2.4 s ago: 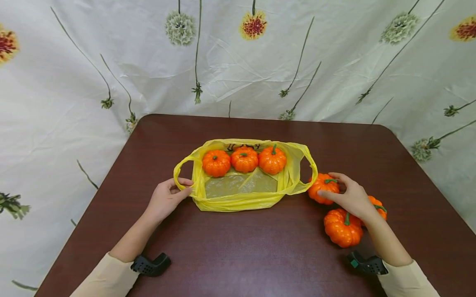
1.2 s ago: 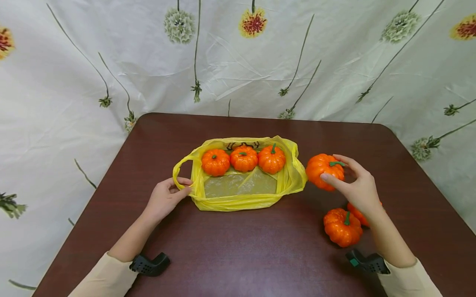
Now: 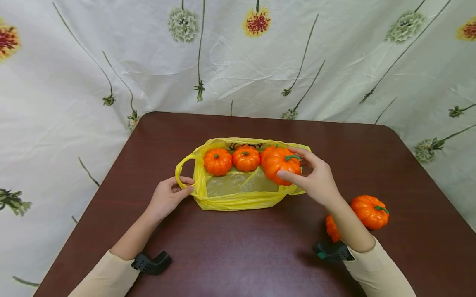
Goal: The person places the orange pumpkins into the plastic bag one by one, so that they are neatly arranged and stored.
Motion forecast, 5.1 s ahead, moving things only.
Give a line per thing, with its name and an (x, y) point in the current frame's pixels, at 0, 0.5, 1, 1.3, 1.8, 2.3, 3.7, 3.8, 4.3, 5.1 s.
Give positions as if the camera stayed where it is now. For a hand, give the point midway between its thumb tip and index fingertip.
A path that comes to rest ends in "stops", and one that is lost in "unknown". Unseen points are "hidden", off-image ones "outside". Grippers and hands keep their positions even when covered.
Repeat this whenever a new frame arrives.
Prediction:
orange pumpkin: (282, 167) (264, 167) (250, 169) (241, 172) (227, 178) (221, 182) (217, 186) stops
right hand: (274, 160) (256, 161) (241, 163) (232, 166) (217, 172) (211, 176) (214, 182) (217, 182) (239, 177) (284, 174)

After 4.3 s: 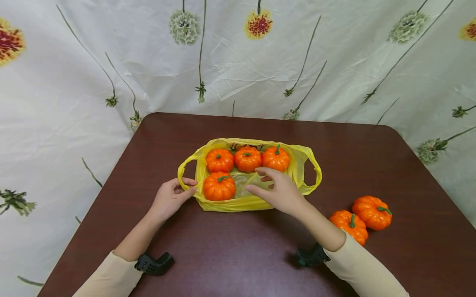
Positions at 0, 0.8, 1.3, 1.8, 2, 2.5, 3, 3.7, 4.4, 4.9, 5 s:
orange pumpkin: (372, 213) (372, 213) (372, 213) (372, 213) (372, 213) (372, 213) (372, 213) (370, 214) (375, 208) (371, 200) (368, 199)
right hand: (241, 179) (286, 175) (311, 179) (343, 185) (356, 187) (378, 193) (371, 197) (362, 201) (369, 194) (366, 185) (363, 184)

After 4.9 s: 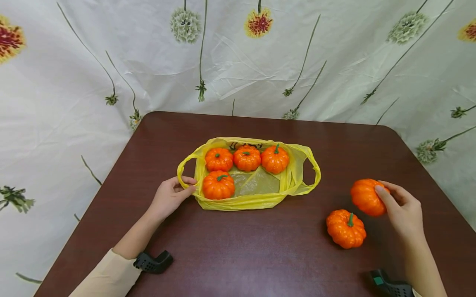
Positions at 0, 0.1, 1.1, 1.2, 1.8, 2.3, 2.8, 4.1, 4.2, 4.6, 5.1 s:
orange pumpkin: (370, 197) (367, 196) (320, 189) (314, 188) (294, 183) (273, 179) (257, 177) (249, 184) stops
right hand: (365, 185) (362, 184) (314, 175) (309, 173) (287, 168) (265, 165) (248, 164) (238, 172) (238, 172) (243, 171) (259, 171)

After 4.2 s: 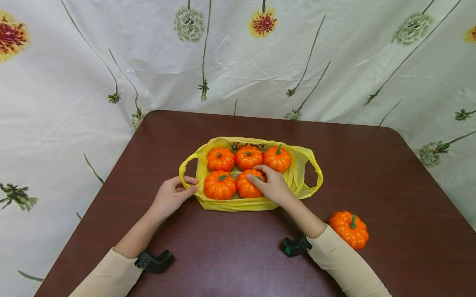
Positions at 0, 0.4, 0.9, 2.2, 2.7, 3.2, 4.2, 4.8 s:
orange pumpkin: (349, 230) (349, 230) (349, 230) (349, 230) (349, 230) (352, 233) (347, 226) (334, 208)
right hand: (240, 173) (246, 171) (261, 172) (321, 181) (331, 198) (331, 210) (328, 205) (312, 187)

